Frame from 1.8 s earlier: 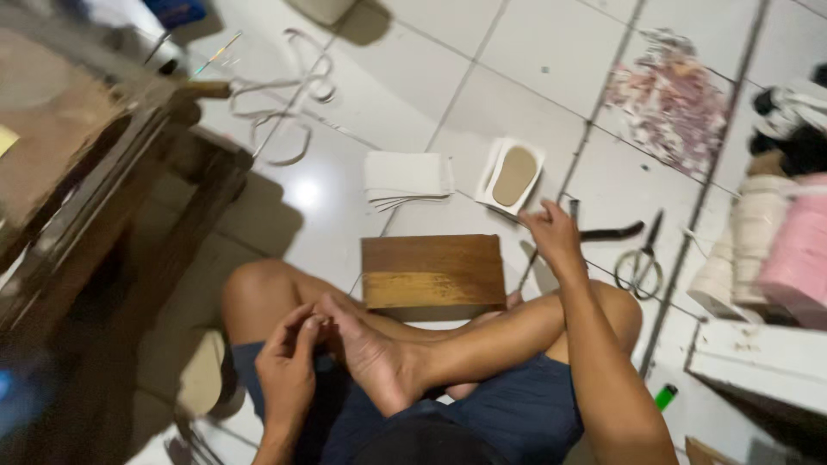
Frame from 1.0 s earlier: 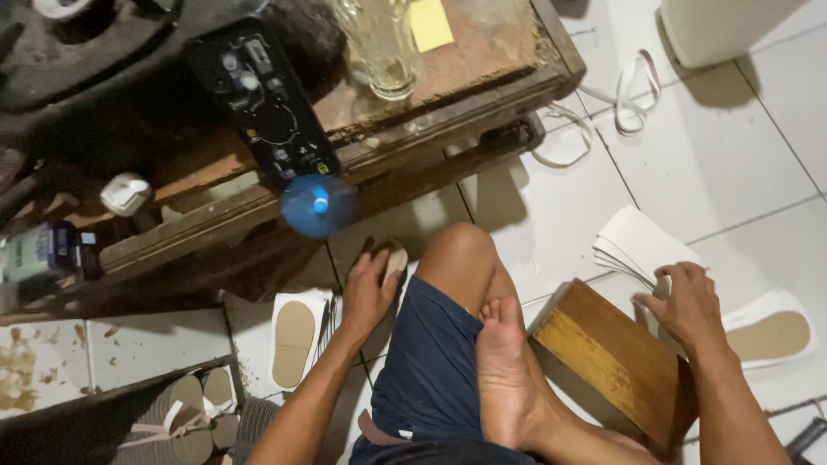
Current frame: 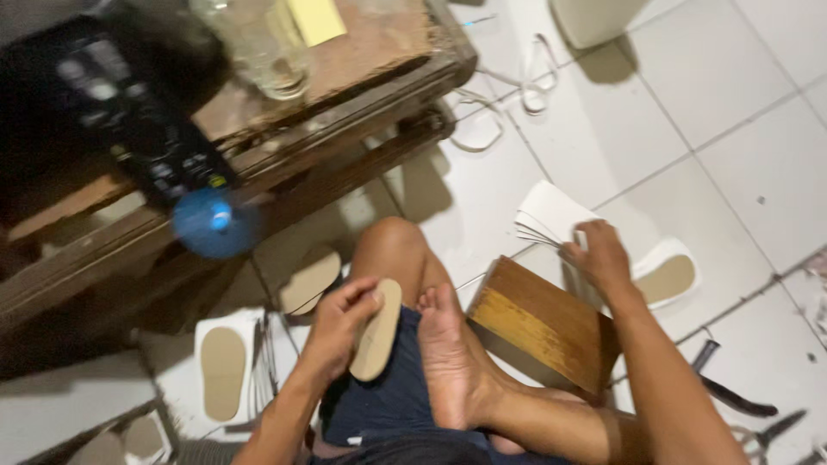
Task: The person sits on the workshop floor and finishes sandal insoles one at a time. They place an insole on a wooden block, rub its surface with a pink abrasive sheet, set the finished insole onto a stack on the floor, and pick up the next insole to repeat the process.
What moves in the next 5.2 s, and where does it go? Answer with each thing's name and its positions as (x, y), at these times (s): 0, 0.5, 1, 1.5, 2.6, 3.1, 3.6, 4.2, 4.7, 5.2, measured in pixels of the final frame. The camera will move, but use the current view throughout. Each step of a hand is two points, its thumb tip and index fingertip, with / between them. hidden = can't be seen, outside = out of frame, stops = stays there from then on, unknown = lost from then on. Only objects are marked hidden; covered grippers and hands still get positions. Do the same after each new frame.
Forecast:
tan insole: (376, 329) (479, 334) (478, 335) (500, 344) (553, 319) (554, 318) hidden hidden (555, 361) (576, 343)
pink sheet with white back: (561, 216) (561, 219) (592, 197) (548, 310) (534, 321) (532, 319) (522, 353) (521, 399) (512, 401) (526, 338)
left hand: (379, 298)/(382, 283) (481, 309)/(488, 294) (471, 300)/(483, 289) (517, 302)/(530, 291) (508, 309)/(492, 319) (507, 311)/(488, 314) (508, 348)/(506, 337) (511, 354)/(514, 353) (525, 394)/(537, 330) (516, 316)/(499, 297)
right hand: (560, 239)/(572, 220) (558, 237)/(566, 236) (608, 208)/(603, 204) (578, 335)/(581, 317) (573, 343)/(583, 334) (571, 340)/(591, 327) (541, 374)/(544, 354) (564, 376)/(554, 374) (550, 392)/(558, 391) (565, 370)/(573, 354)

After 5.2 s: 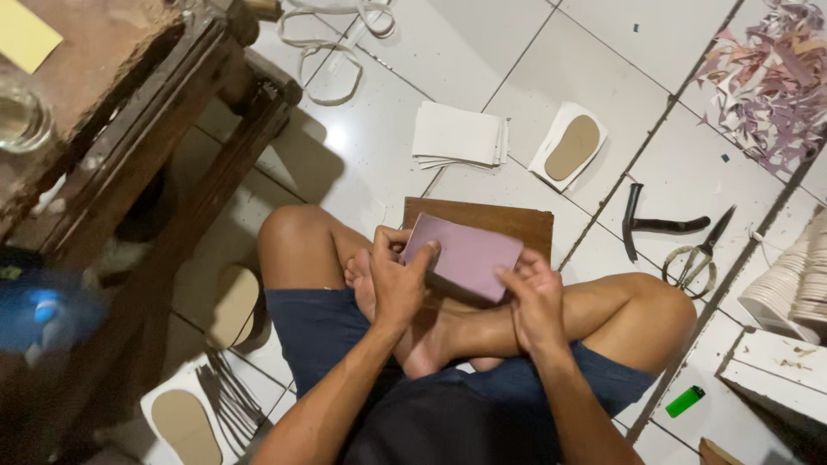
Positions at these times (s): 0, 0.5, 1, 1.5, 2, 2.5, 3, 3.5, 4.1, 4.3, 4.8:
tan insole: (477, 250) (492, 233) hidden hidden hidden hidden hidden (460, 265) (459, 253) (463, 259) hidden
pink sheet with white back: (463, 257) (458, 248) (489, 250) (480, 235) (470, 255) (471, 250) (489, 231) (460, 265) (459, 253) (463, 258) (465, 263)
left hand: (436, 243)/(415, 232) (440, 289)/(455, 250) (416, 293)/(439, 271) (461, 309)/(461, 254) (449, 281)/(438, 255) (443, 264)/(451, 265) (466, 290)/(471, 291) (459, 277)/(463, 256) (456, 274)/(460, 251) (459, 280)/(464, 258) (428, 256)/(440, 247)
right hand: (498, 271)/(503, 252) (481, 259)/(485, 245) (427, 260)/(425, 213) (540, 245)/(537, 239) (488, 275)/(483, 274) (503, 272)/(498, 272) (515, 262)/(508, 250) (509, 272)/(499, 254) (489, 293)/(487, 283) (494, 286)/(489, 275) (497, 279)/(486, 279)

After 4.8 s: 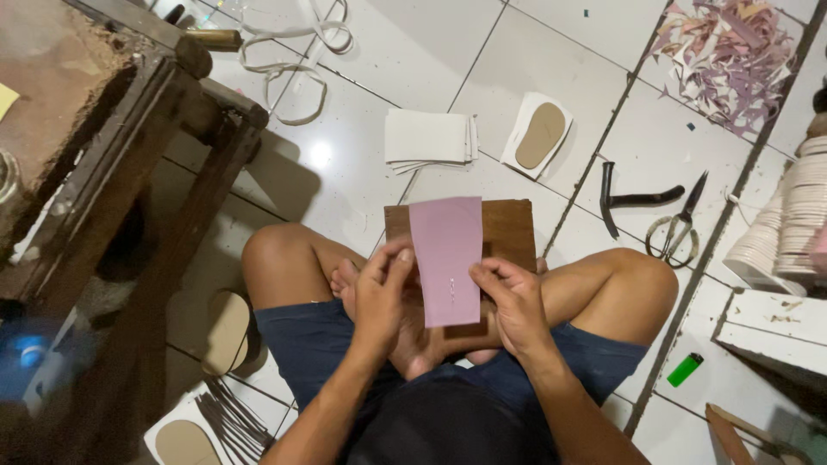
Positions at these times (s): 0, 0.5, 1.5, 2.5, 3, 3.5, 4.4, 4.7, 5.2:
tan insole: hidden hidden hidden (612, 147) (530, 135) stops
pink sheet with white back: (448, 260) (459, 242) (464, 239) (614, 147) (528, 136) stops
tan insole: (225, 332) (225, 332) (225, 332) (225, 332) (225, 332) (222, 323) (340, 287) (360, 276) (436, 250)
pink sheet with white back: (426, 136) (426, 136) (426, 136) (426, 136) (426, 136) (407, 134) (388, 246) (423, 220) (451, 218)
left hand: (407, 256)/(418, 246) (445, 294)/(451, 293) (453, 300)/(458, 297) (419, 274)/(413, 243) (295, 291)/(295, 278) (212, 346)/(200, 337) (328, 254)/(354, 240) (354, 229)/(374, 214) (411, 239)/(399, 235)
right hand: (478, 270)/(468, 271) (489, 258)/(478, 253) (491, 259)/(481, 253) (604, 187)/(606, 182) (504, 166)/(515, 150) (425, 164)/(420, 142) (425, 244)/(414, 235) (453, 234)/(452, 220) (463, 269)/(464, 253)

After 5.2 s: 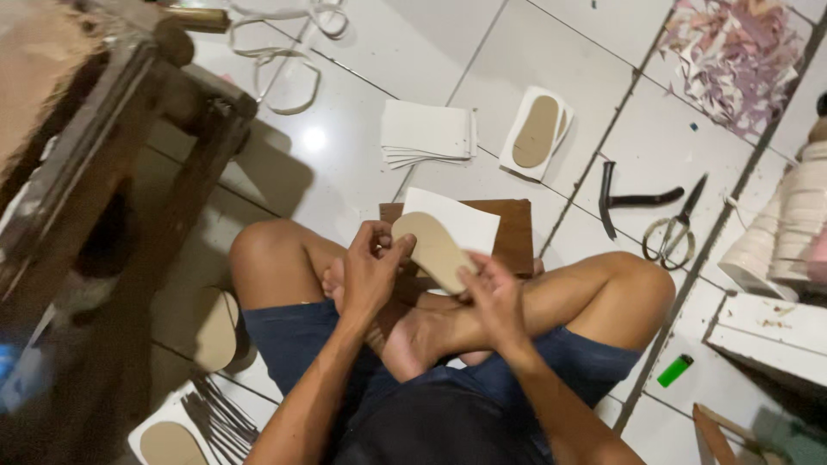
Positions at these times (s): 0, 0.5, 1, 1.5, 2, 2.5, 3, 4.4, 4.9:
tan insole: (434, 252) (450, 229) (433, 251) (439, 248) (446, 237) (448, 236) (448, 236) hidden hidden
pink sheet with white back: (452, 222) (452, 222) (452, 222) (452, 222) (452, 222) (453, 231) (453, 231) (470, 304) (460, 311)
left hand: (409, 240)/(396, 235) (412, 226)/(408, 235) (384, 260)/(391, 257) (397, 244)/(394, 248) (410, 243)/(405, 256) (412, 241)/(407, 254) (412, 242)/(399, 255) (435, 270)/(442, 270) (445, 254)/(446, 257)
right hand: (462, 271)/(463, 255) (489, 250)/(492, 233) (475, 267)/(473, 256) (498, 256)/(477, 253) (478, 260)/(489, 241) (480, 257)/(490, 240) (479, 256)/(494, 235) (496, 268)/(486, 273) (479, 282)/(474, 281)

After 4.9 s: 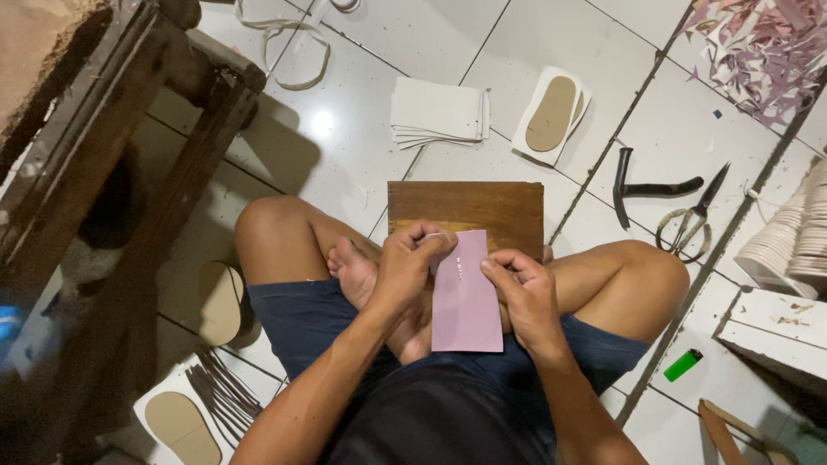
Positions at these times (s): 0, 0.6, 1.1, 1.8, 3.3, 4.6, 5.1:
tan insole: hidden hidden (474, 204) hidden hidden (462, 232) (509, 192)
pink sheet with white back: (467, 292) (456, 258) (435, 221) (463, 221) (478, 196) (462, 229) (511, 192)
left hand: (453, 237)/(454, 240) (443, 237)/(435, 212) (420, 273)/(437, 228) (419, 275)/(446, 232) (453, 259)/(458, 257) (446, 251)/(453, 231) (429, 261)/(430, 231)
right hand: (487, 266)/(481, 265) (473, 285)/(476, 251) (460, 235)/(458, 221) (485, 183)/(479, 155) (500, 224)/(489, 221) (495, 250)/(492, 247) (547, 223)/(547, 221)

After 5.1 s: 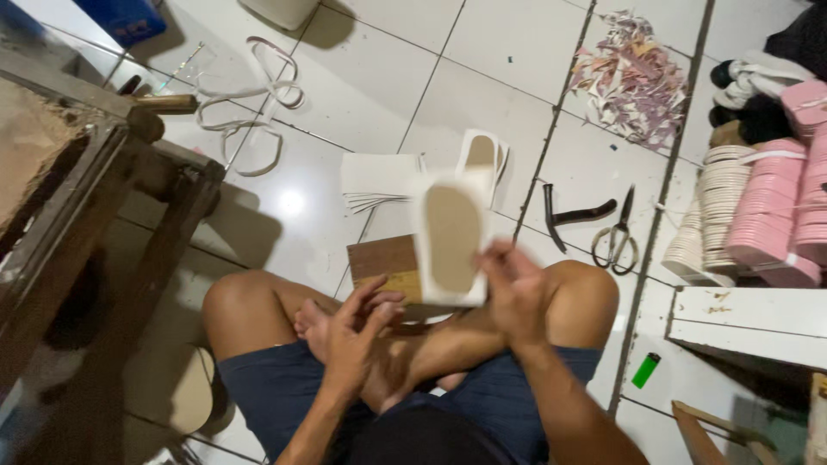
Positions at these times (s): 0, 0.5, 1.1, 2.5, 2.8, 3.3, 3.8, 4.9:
tan insole: (452, 238) (481, 169) stops
pink sheet with white back: (452, 238) (478, 169) stops
tan insole: (189, 390) (189, 390) (180, 384) (395, 324) (396, 323) (374, 316) (346, 333) (412, 270)
pink sheet with white back: (381, 173) (381, 173) (357, 176) (407, 263) (407, 263) (406, 266) (407, 265) (412, 271)
left hand: (387, 309)/(386, 282) (310, 320)/(310, 304) (195, 400)/(188, 392) (394, 329)/(389, 296) (392, 332)/(389, 296) (373, 296)/(368, 277) (334, 303)/(337, 290) (381, 275)/(376, 291)
right hand: (482, 259)/(483, 257) (477, 197)/(498, 176) (382, 198)/(381, 180) (423, 315)/(434, 272) (424, 316)/(439, 272) (411, 331)/(406, 311) (417, 308)/(423, 270) (446, 278)/(452, 264)

